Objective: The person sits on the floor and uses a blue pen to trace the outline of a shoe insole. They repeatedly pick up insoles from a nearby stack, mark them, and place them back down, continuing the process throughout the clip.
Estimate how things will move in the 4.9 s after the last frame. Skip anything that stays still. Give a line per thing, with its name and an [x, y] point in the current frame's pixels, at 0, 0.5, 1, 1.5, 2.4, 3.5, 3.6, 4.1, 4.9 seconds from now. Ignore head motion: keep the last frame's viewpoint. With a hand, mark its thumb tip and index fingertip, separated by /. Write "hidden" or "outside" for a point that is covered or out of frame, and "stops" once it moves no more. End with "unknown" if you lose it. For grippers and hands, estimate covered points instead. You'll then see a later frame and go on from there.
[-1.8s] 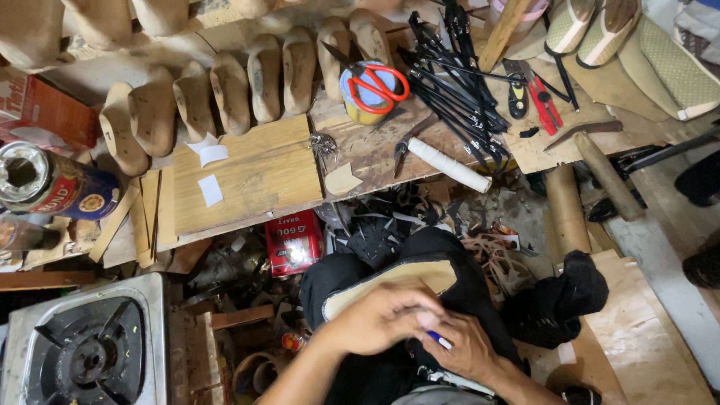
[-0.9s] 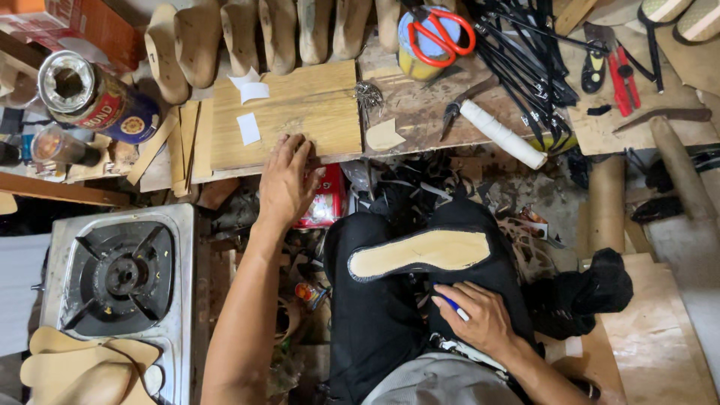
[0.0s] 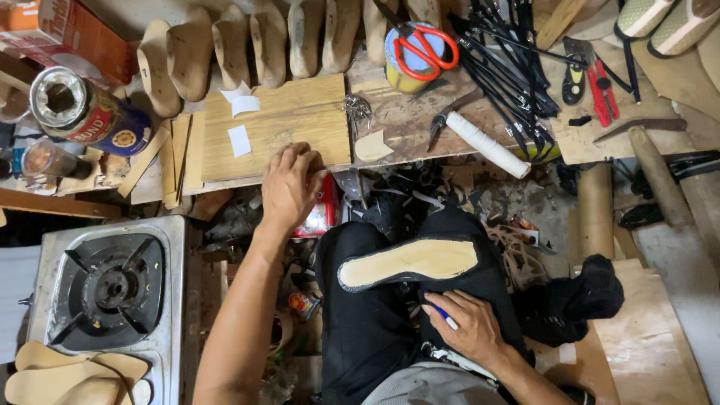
blue pen: [443, 316] [442, 315] [448, 316] [452, 271] [395, 255] [385, 258] [386, 257] [416, 263] [425, 295]
small notched cardboard heel template: [372, 146] [372, 146] hidden hidden [366, 271] stops
tan insole with black edging: [407, 263] [407, 263] [407, 263] [421, 252] [425, 256] [422, 256] [423, 257] [418, 255] [415, 256]
left hand: [322, 175]/[313, 154] [378, 168]/[367, 139] [375, 159]/[377, 147] [404, 299]/[420, 274] [368, 295]/[352, 254] [372, 294]/[360, 266] stops
right hand: [427, 308]/[429, 296] [426, 308]/[428, 295] [433, 316]/[431, 301] [434, 296]/[431, 256] [393, 286]/[375, 249] [385, 286]/[365, 253] [385, 283]/[366, 250] [402, 263]/[399, 253] [408, 299]/[404, 285]

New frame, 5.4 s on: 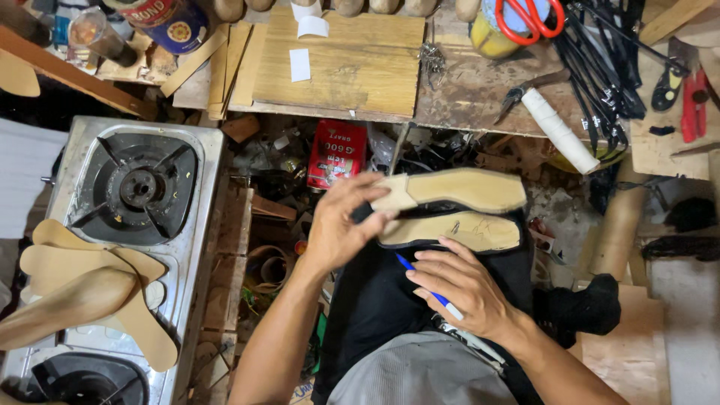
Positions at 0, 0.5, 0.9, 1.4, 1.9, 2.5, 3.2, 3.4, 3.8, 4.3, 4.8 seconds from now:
blue pen: [430, 287] [433, 287] [432, 284] [467, 253] [464, 248] [464, 244] [449, 245] [447, 244] [448, 267] [440, 286] [438, 284]
small notched cardboard heel template: [393, 194] [375, 100] [348, 98] [395, 217] [397, 232] [399, 231] [400, 232] [401, 231] [401, 231] [400, 231] [392, 178]
tan insole with black edging: [448, 191] [418, 93] [398, 93] stops
tan insole with black edging and scribbles: [450, 232] [450, 232] [450, 232] [450, 232] [451, 231] [452, 229] [454, 229] [454, 230] [453, 230] [451, 229] [458, 168]
left hand: [387, 215]/[382, 190] [373, 118]/[366, 98] [346, 121]/[339, 97] [393, 240]/[382, 190] [397, 257]/[383, 204] [399, 254]/[385, 205] [395, 255]/[394, 228] [395, 256]/[394, 228] [396, 255]/[393, 227] [392, 255]/[391, 236] [385, 199]/[380, 179]
right hand: [420, 296]/[411, 274] [423, 294]/[416, 273] [422, 290]/[416, 267] [453, 253]/[452, 233] [452, 249]/[451, 228] [453, 245]/[451, 226] [436, 242]/[435, 229] [432, 242]/[431, 229] [434, 264]/[432, 251] [429, 291]/[421, 269] [425, 290]/[419, 270]

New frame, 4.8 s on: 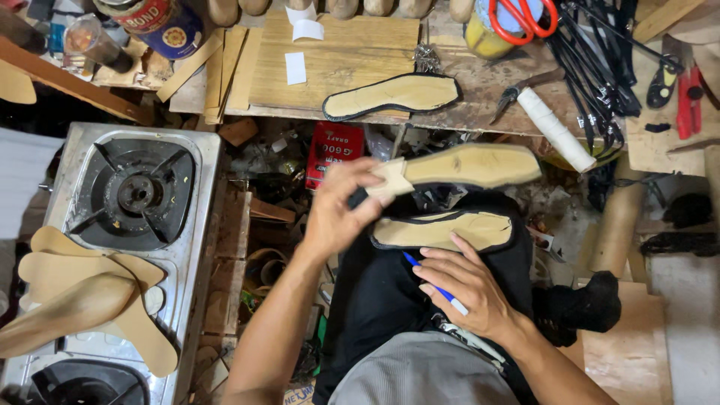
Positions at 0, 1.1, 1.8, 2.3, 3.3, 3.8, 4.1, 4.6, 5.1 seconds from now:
blue pen: [436, 285] [464, 273] [463, 262] [462, 262] [456, 258] [442, 250] [436, 261] [438, 287] [440, 288]
small notched cardboard heel template: [389, 180] [398, 230] [394, 231] [394, 231] [398, 231] [398, 234] [399, 234] [400, 234] [409, 234]
tan insole with black edging and scribbles: [454, 169] [391, 97] stops
left hand: [382, 200]/[377, 181] [396, 252]/[383, 201] [388, 252]/[381, 204] [387, 255]/[386, 213] [390, 254]/[391, 233] [390, 257]/[391, 236] [391, 256]/[391, 236] [391, 254]/[392, 239] [392, 258]/[397, 238]
right hand: [424, 291]/[418, 271] [451, 277]/[443, 257] [450, 264]/[444, 246] [449, 262]/[443, 244] [443, 259]/[438, 243] [427, 248]/[425, 233] [423, 259]/[420, 244] [427, 292]/[420, 272] [427, 294]/[420, 276]

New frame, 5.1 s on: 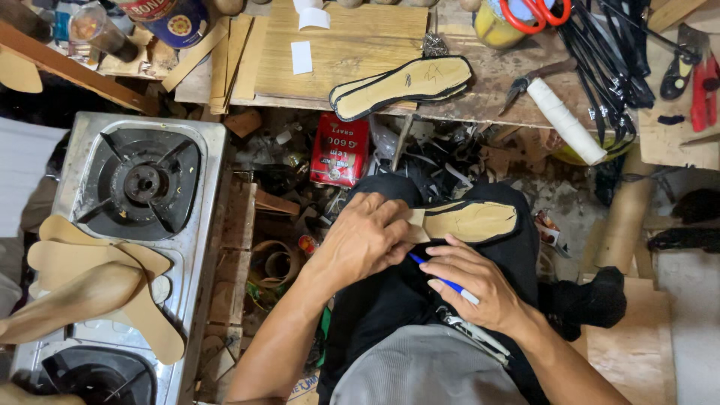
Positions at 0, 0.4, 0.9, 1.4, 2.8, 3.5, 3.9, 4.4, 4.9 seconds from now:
blue pen: [446, 280] [434, 288] [382, 273] [384, 269] [413, 286] [418, 276] [418, 274] [421, 271] [453, 258]
small notched cardboard heel template: [415, 226] [406, 223] [405, 220] [406, 218] [399, 220] [367, 122] [356, 103] [348, 89] [399, 195]
tan insole with black edging: [456, 222] [452, 220] [450, 217] [453, 218] [449, 218] [417, 97] [404, 84] [398, 79] [392, 80]
left hand: [398, 250]/[403, 230] [391, 244]/[396, 220] [384, 237]/[391, 217] [390, 236]/[394, 218] [388, 238]/[387, 221] [364, 148]/[356, 132] [358, 128]/[352, 98] [351, 111]/[346, 92] [394, 209]/[396, 179]
right hand: [432, 287]/[425, 269] [422, 294]/[417, 278] [400, 290]/[391, 282] [399, 285]/[390, 276] [405, 292]/[395, 273] [410, 283]/[400, 267] [410, 280]/[401, 264] [412, 278]/[403, 262] [439, 265]/[428, 252]

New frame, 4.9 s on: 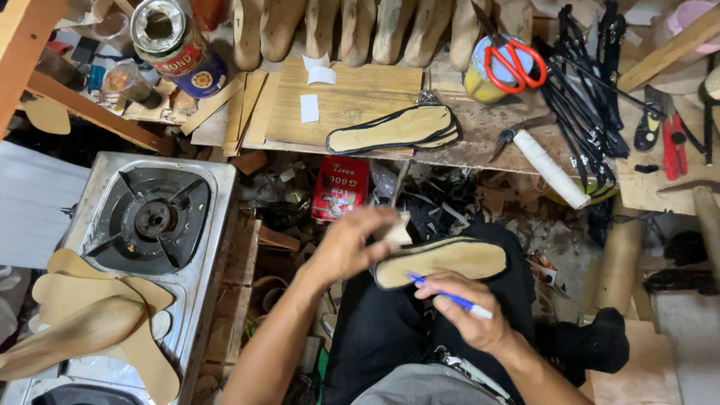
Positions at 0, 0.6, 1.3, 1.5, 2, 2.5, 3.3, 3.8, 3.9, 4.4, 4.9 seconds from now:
blue pen: [450, 296] [437, 267] [474, 256] [444, 260] [422, 257] [422, 258] [445, 274] [433, 290] [436, 294] [424, 320] [426, 319]
small notched cardboard heel template: [397, 234] [410, 276] [441, 255] [414, 263] [396, 263] [396, 263] [399, 265] [398, 264] [399, 264] [396, 249] [353, 137]
tan insole with black edging: [442, 263] [451, 256] [425, 261] [443, 260] [444, 260] [444, 258] [448, 259] [448, 260] [448, 260] [449, 244] [397, 126]
left hand: [393, 247]/[395, 218] [406, 298]/[412, 255] [397, 292]/[390, 239] [392, 290]/[379, 234] [395, 290]/[386, 242] [397, 289]/[387, 243] [396, 287]/[393, 262] [396, 287]/[393, 262] [396, 287]/[393, 262] [393, 268]/[391, 243] [359, 153]/[345, 123]
right hand: [436, 303]/[425, 290] [422, 294]/[422, 255] [456, 279]/[457, 242] [433, 284]/[430, 247] [414, 282]/[405, 248] [414, 280]/[406, 247] [430, 271]/[429, 261] [421, 287]/[421, 276] [424, 293]/[424, 282] [416, 330]/[407, 308] [417, 328]/[410, 306]

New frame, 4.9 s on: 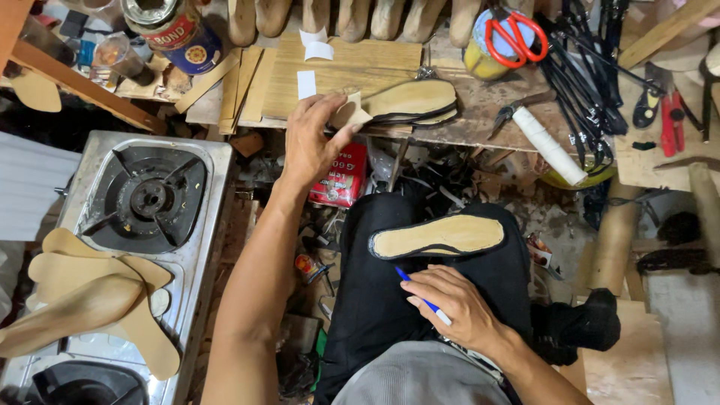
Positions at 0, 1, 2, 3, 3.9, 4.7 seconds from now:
blue pen: [424, 296] [433, 244] [415, 233] [440, 247] [436, 285] [429, 291]
small notched cardboard heel template: [351, 114] [404, 251] [394, 243] [397, 243] [399, 240] [354, 118]
tan insole with black edging: [438, 237] [438, 237] [426, 237] [439, 235] [439, 236] [395, 97]
left hand: [357, 130]/[344, 100] [399, 285]/[386, 230] [389, 267]/[374, 222] [396, 265]/[391, 241] [395, 262]/[394, 245] [357, 140]/[346, 109]
right hand: [415, 305]/[408, 284] [420, 272]/[418, 235] [408, 259]/[399, 226] [428, 245]/[428, 234] [425, 289]/[421, 272] [421, 300]/[415, 280]

